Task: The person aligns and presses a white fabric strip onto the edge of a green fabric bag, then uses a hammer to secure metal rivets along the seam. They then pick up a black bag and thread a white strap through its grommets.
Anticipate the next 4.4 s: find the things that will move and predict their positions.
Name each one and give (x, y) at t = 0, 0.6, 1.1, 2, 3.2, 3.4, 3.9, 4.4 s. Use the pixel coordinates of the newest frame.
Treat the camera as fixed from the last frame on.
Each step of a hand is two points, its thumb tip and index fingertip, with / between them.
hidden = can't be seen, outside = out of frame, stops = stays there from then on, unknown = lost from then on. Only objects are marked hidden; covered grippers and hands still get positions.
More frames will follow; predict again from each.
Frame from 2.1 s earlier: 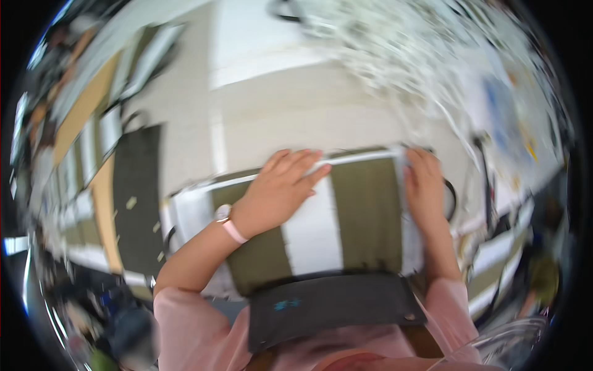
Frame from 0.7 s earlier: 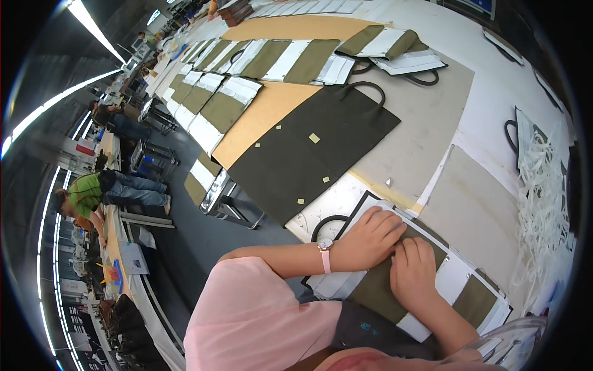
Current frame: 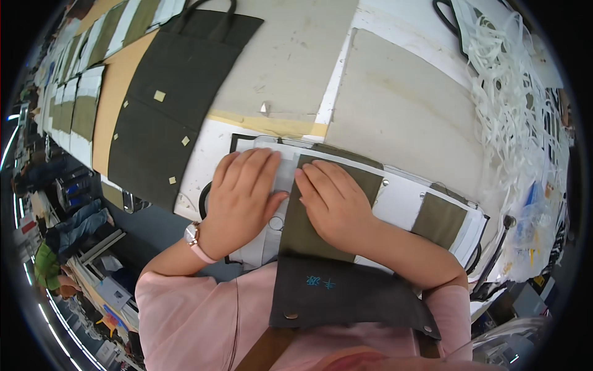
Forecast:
olive green and white striped fabric bag: (380, 227) (382, 224) (385, 226) (388, 243) (385, 235) stops
left hand: (278, 195)/(278, 155) (280, 204)/(289, 166) (295, 211)/(299, 172) (297, 188)/(303, 160) (278, 181)/(279, 151) (278, 181)/(280, 151) (280, 181)/(285, 152) (283, 182)/(282, 154)
right hand: (311, 205)/(304, 173) (321, 180)/(317, 147) (308, 165)/(308, 156) (329, 145)/(326, 140) (292, 150)/(293, 147) (308, 139)/(307, 135) (298, 151)/(298, 148) (283, 151)/(279, 140)

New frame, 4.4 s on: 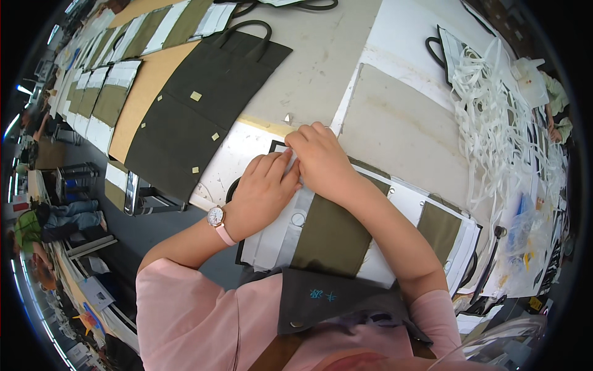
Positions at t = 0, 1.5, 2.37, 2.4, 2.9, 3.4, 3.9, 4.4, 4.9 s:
left hand: (294, 187)/(297, 160) (291, 187)/(301, 156) (289, 189)/(291, 161) (289, 188)/(291, 161) (280, 179)/(285, 155) (274, 160)/(281, 144) (277, 173)/(284, 153) (291, 186)/(294, 154) (293, 189)/(297, 154)
right hand: (297, 160)/(295, 149) (317, 161)/(317, 157) (299, 158)/(296, 151) (297, 159)/(294, 152) (298, 153)/(298, 148) (302, 161)/(300, 161) (302, 168)/(299, 161) (312, 159)/(315, 155) (314, 163)/(309, 159)

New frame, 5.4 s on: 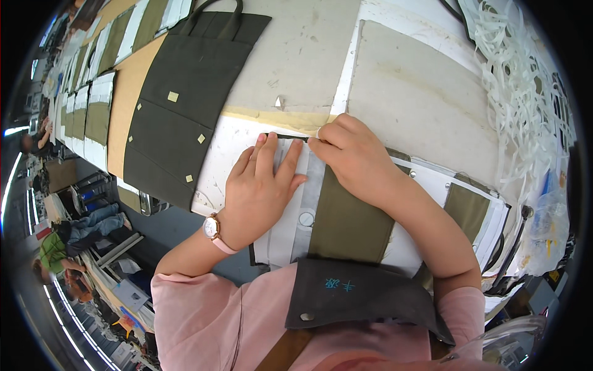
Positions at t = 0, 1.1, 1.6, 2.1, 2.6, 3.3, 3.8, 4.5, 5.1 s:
left hand: (302, 177)/(296, 142) (296, 171)/(290, 140) (302, 177)/(314, 147) (303, 174)/(312, 145) (301, 168)/(307, 142) (326, 178)/(328, 146) (320, 173)/(330, 148) (345, 193)/(349, 157) (343, 189)/(351, 157)
right hand: (328, 159)/(321, 151) (315, 158)/(312, 143) (328, 145)/(329, 140) (333, 152)/(328, 149) (334, 158)/(330, 149) (346, 158)/(343, 151) (350, 167)/(342, 152) (375, 164)/(373, 154) (369, 164)/(371, 157)

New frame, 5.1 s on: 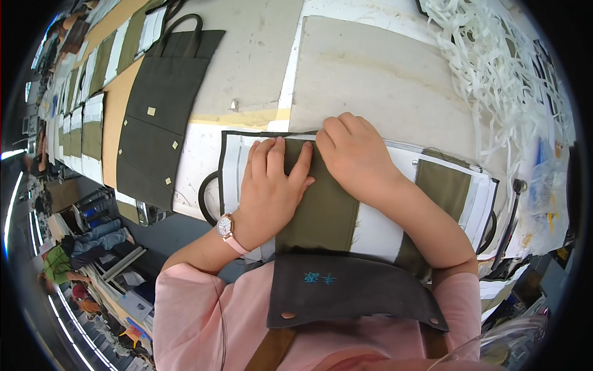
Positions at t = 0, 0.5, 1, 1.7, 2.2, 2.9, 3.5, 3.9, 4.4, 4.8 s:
left hand: (307, 179)/(309, 146) (303, 177)/(302, 141) (303, 177)/(299, 141) (302, 178)/(290, 142) (297, 176)/(294, 140) (295, 177)/(290, 138) (295, 177)/(296, 141) (297, 178)/(312, 148) (297, 178)/(304, 145) (297, 179)/(304, 147)
right hand: (329, 152)/(328, 144) (330, 148)/(328, 140) (324, 148)/(320, 137) (342, 152)/(340, 146) (342, 153)/(340, 150) (347, 147)/(347, 141) (340, 150)/(342, 148) (333, 151)/(331, 144) (332, 152)/(332, 148) (339, 153)/(340, 150)

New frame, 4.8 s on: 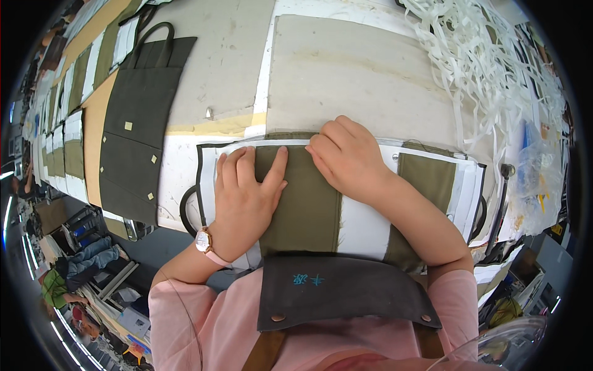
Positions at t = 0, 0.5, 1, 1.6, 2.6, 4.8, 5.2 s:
left hand: (279, 183)/(284, 150) (279, 182)/(289, 148) (281, 182)/(287, 150) (275, 179)/(270, 145) (277, 186)/(263, 151) (298, 176)/(288, 141) (311, 179)/(312, 146)
right hand: (320, 153)/(320, 151) (309, 144)/(316, 144) (308, 143)/(305, 134) (284, 149)/(275, 143) (301, 157)/(294, 147) (320, 160)/(307, 144) (337, 156)/(329, 148)

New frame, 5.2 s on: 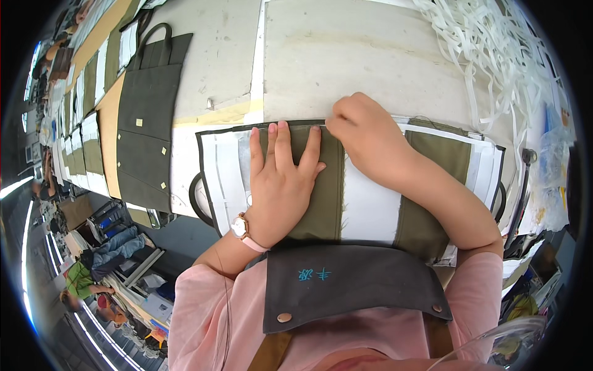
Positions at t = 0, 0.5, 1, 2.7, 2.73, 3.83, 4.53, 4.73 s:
left hand: (317, 162)/(314, 128) (297, 153)/(285, 120) (321, 157)/(318, 123) (345, 138)/(353, 109) (347, 140)/(357, 111) (355, 159)/(367, 145) (386, 156)/(396, 146) (389, 155)/(407, 132)
right hand: (341, 138)/(332, 130) (339, 142)/(335, 134) (345, 127)/(333, 120) (395, 136)/(390, 134) (395, 139)/(389, 137) (411, 142)/(405, 133) (420, 153)/(413, 136) (419, 163)/(415, 146)

